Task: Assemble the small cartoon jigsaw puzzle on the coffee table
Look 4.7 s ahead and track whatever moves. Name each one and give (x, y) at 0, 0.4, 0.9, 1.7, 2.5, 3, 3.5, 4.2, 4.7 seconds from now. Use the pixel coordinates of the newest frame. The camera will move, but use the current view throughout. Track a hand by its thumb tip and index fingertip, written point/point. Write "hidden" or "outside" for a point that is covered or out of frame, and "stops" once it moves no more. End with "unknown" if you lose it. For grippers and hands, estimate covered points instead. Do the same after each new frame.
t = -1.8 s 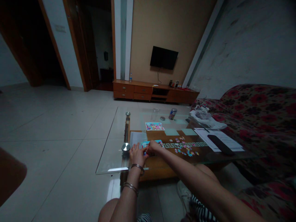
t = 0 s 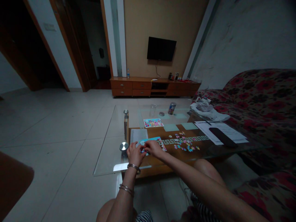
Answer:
left hand: (144, 153)/(143, 148) (144, 153)/(143, 148) (144, 154)/(144, 148) (140, 150)/(142, 145) (140, 151)/(141, 150) (143, 157)/(144, 151) (144, 159)/(145, 154) (141, 143)/(138, 142) (142, 141)/(141, 142)
right hand: (146, 149)/(145, 149) (147, 150)/(144, 150) (147, 150)/(144, 150) (154, 145)/(152, 145) (147, 153)/(146, 152) (142, 141)/(140, 140) (145, 146)/(144, 147) (147, 145)/(145, 142) (148, 144)/(146, 142)

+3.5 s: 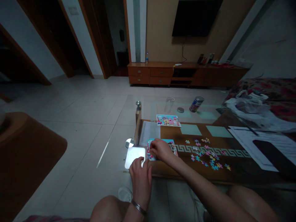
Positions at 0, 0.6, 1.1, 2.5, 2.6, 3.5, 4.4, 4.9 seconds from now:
left hand: (148, 165)/(150, 159) (147, 146)/(145, 142) (148, 144)/(148, 144) (143, 158)/(144, 155) (143, 158)/(144, 155) (146, 153)/(145, 151) (148, 160)/(146, 155) (148, 160)/(146, 154)
right hand: (152, 149)/(151, 149) (155, 149)/(152, 145) (155, 148)/(154, 145) (147, 150)/(144, 154) (147, 150)/(145, 153) (149, 148)/(148, 147) (150, 151)/(149, 152) (150, 151)/(148, 151)

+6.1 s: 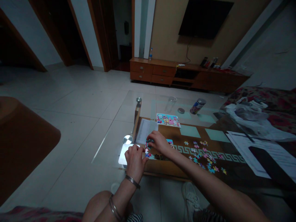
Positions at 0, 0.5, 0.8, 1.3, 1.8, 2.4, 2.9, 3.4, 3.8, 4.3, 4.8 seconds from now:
left hand: (146, 158)/(145, 152) (146, 158)/(145, 150) (147, 156)/(145, 150) (140, 151)/(142, 149) (147, 154)/(148, 153) (146, 152)/(146, 149) (146, 159)/(146, 151) (149, 155)/(147, 150) stops
right hand: (149, 144)/(147, 141) (149, 149)/(147, 148) (151, 142)/(149, 137) (153, 142)/(150, 142) (153, 148)/(151, 144) (154, 148)/(151, 145) (148, 144)/(147, 137) (149, 145)/(148, 138) (149, 145)/(149, 139) (149, 145)/(148, 139) (148, 148)/(148, 144)

